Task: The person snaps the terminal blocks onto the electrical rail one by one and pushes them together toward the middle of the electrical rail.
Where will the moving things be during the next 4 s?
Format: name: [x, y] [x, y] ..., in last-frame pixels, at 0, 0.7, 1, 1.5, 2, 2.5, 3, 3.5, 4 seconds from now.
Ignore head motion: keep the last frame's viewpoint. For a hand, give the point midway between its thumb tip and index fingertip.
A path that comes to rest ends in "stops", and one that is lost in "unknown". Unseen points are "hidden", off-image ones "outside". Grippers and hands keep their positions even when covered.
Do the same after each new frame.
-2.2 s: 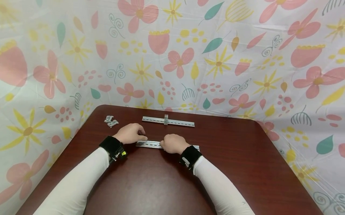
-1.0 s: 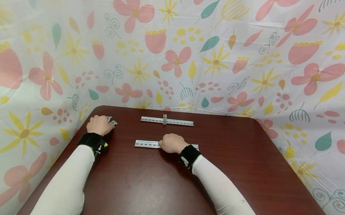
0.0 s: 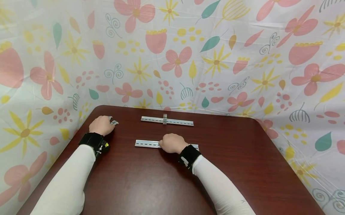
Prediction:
gray terminal block: [114, 123] [116, 123] [120, 121] [128, 121] [138, 124] [144, 126] [151, 128] [155, 131] [156, 132]
left hand: [117, 125] [119, 126] [121, 126] [131, 123] [140, 127] [146, 128] [154, 130] [158, 132] [161, 133]
right hand: [169, 146] [169, 146] [169, 146] [169, 146] [169, 146] [169, 144] [169, 134] stops

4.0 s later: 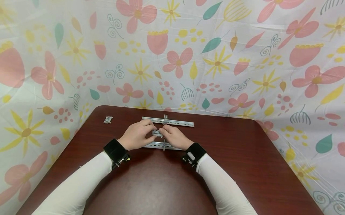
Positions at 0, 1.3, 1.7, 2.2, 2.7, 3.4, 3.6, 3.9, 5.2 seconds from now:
gray terminal block: [157, 133] [159, 128] [159, 125] [158, 122] [159, 124] [161, 127] [161, 127] [164, 126] [169, 135]
left hand: [161, 133] [160, 129] [160, 128] [161, 125] [162, 127] [163, 129] [163, 130] [164, 133] [162, 146]
right hand: [167, 133] [168, 129] [169, 126] [168, 124] [167, 126] [168, 127] [169, 127] [173, 126] [176, 134]

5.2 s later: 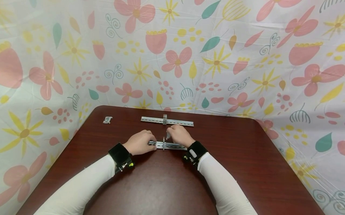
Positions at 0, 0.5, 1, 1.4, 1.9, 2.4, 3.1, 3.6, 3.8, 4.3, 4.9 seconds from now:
gray terminal block: [168, 135] [169, 141] [167, 143] [166, 144] stops
right hand: [175, 133] [176, 138] [175, 140] [173, 141] [173, 142] [173, 143] stops

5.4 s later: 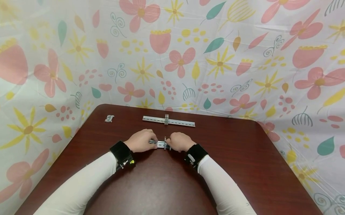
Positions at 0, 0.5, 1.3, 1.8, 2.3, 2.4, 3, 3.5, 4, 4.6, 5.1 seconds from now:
gray terminal block: [109, 118] [109, 118] [109, 118] [112, 118] [114, 118] [114, 119] [114, 120] [114, 121] [119, 121] [128, 120] [136, 122]
left hand: [162, 145] [149, 127] [121, 116] [120, 120] [120, 122] [120, 122] [119, 122] [119, 122] [124, 122] [133, 122] [141, 124]

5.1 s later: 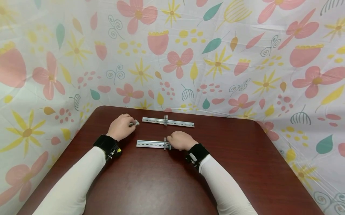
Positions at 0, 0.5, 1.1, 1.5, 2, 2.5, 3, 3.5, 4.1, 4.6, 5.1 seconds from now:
gray terminal block: [135, 123] [145, 126] [156, 130] [161, 132] [161, 133] [161, 133] [162, 129] [162, 128] [161, 125] [160, 122] [161, 122]
left hand: [140, 125] [150, 129] [160, 133] [164, 136] [165, 136] [165, 136] [164, 132] [163, 131] [162, 128] [161, 125] [162, 125]
right hand: [175, 141] [175, 137] [173, 132] [169, 132] [168, 133] [168, 133] [173, 129] [172, 129] [171, 127] [172, 125] [169, 126]

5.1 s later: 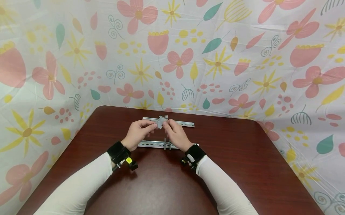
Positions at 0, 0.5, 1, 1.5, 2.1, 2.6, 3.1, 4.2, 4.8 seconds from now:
gray terminal block: [161, 122] [162, 124] [163, 125] [170, 122] [173, 124] [174, 127] [174, 133] [174, 142] [173, 143]
left hand: [162, 125] [163, 127] [164, 129] [166, 134] [164, 143] [163, 145] stops
right hand: [169, 126] [168, 127] [170, 127] [177, 124] [180, 124] [181, 128] [179, 131] [181, 139] [180, 140]

